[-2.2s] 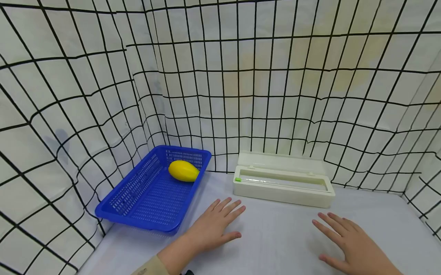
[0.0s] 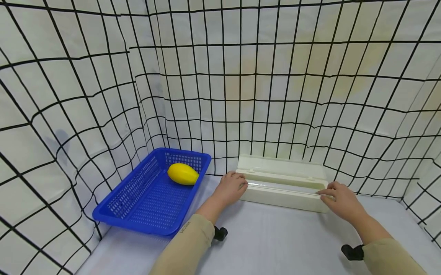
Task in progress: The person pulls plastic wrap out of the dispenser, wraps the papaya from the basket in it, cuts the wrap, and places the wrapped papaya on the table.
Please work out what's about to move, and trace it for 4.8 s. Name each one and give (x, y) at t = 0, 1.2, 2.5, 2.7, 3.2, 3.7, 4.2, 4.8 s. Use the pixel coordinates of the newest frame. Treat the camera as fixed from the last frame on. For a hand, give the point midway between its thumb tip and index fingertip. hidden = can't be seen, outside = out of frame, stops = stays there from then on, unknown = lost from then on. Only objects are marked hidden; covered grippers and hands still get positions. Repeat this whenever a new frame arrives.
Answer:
clear plastic wrap sheet: (283, 188) (284, 189) (285, 184) (285, 184) (285, 183) (288, 181) (287, 180) (289, 177)
left hand: (239, 184) (240, 180) (238, 172) (238, 171) (239, 170) (239, 167) (238, 167) (236, 163)
right hand: (310, 195) (311, 191) (317, 182) (318, 181) (322, 178) (325, 175) (327, 173) (330, 169)

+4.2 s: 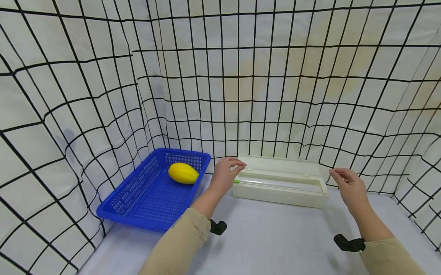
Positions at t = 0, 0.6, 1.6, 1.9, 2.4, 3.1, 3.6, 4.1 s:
clear plastic wrap sheet: (284, 176) (285, 173) (286, 168) (286, 167) (288, 166) (293, 176) (292, 196) (286, 222)
left hand: (237, 165) (235, 161) (234, 152) (234, 149) (235, 148) (237, 167) (234, 202) (231, 241)
right hand: (322, 170) (324, 165) (331, 157) (332, 155) (338, 154) (349, 174) (351, 213) (335, 255)

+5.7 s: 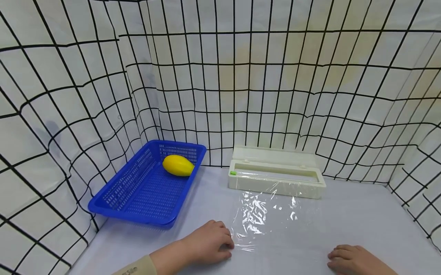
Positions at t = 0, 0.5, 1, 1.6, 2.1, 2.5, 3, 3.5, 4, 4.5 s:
left hand: (223, 250) (220, 252) (215, 249) (207, 219) (181, 184) (170, 162) (168, 158) (171, 162) (170, 163) (173, 165)
right hand: (319, 273) (324, 274) (329, 274) (320, 237) (316, 205) (312, 190) (311, 183) stops

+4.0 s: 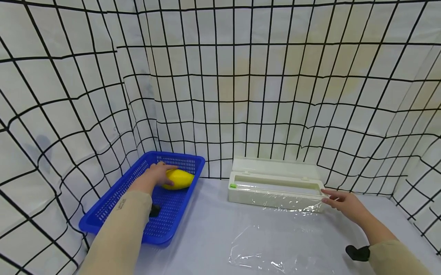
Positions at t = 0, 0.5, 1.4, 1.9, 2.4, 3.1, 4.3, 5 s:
yellow papaya: (178, 180) (177, 180) (172, 174) (184, 161) (220, 165) (273, 208) (278, 220) (278, 226)
left hand: (168, 175) (170, 176) (165, 170) (175, 158) (210, 165) (262, 206) (268, 217) (266, 215)

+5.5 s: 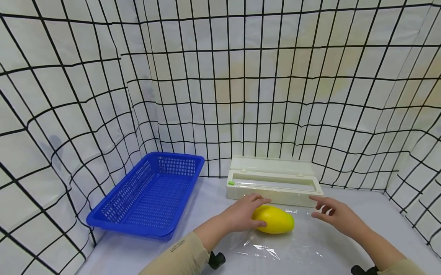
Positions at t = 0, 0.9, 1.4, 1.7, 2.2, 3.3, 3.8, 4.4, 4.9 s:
yellow papaya: (273, 220) (271, 219) (271, 219) (271, 219) (271, 219) (271, 207) stops
clear plastic wrap sheet: (276, 231) (276, 231) (275, 228) (275, 228) (274, 219) (274, 205) (274, 205) (273, 208) (272, 209)
left hand: (260, 212) (227, 254) (228, 250) (228, 245) (228, 234) (232, 202) (234, 197) (237, 201) (230, 192)
right hand: (300, 206) (301, 267) (301, 264) (300, 262) (302, 252) (299, 205) (295, 200) (292, 208) (291, 209)

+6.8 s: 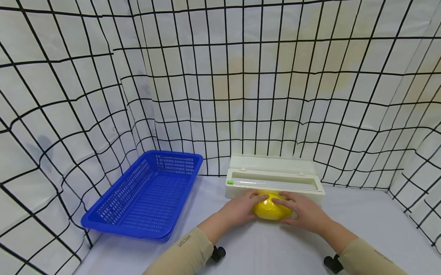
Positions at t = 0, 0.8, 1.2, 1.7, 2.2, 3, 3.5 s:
yellow papaya: (272, 207) (272, 209) (273, 206) (274, 203) (275, 202) (274, 196) (273, 194)
clear plastic wrap sheet: (273, 206) (273, 206) (273, 203) (274, 201) (275, 200) (274, 195) (273, 193)
left hand: (255, 206) (254, 206) (252, 201) (258, 203) (259, 202) (259, 194) (255, 191)
right hand: (268, 211) (268, 211) (268, 206) (267, 202) (268, 197) stops

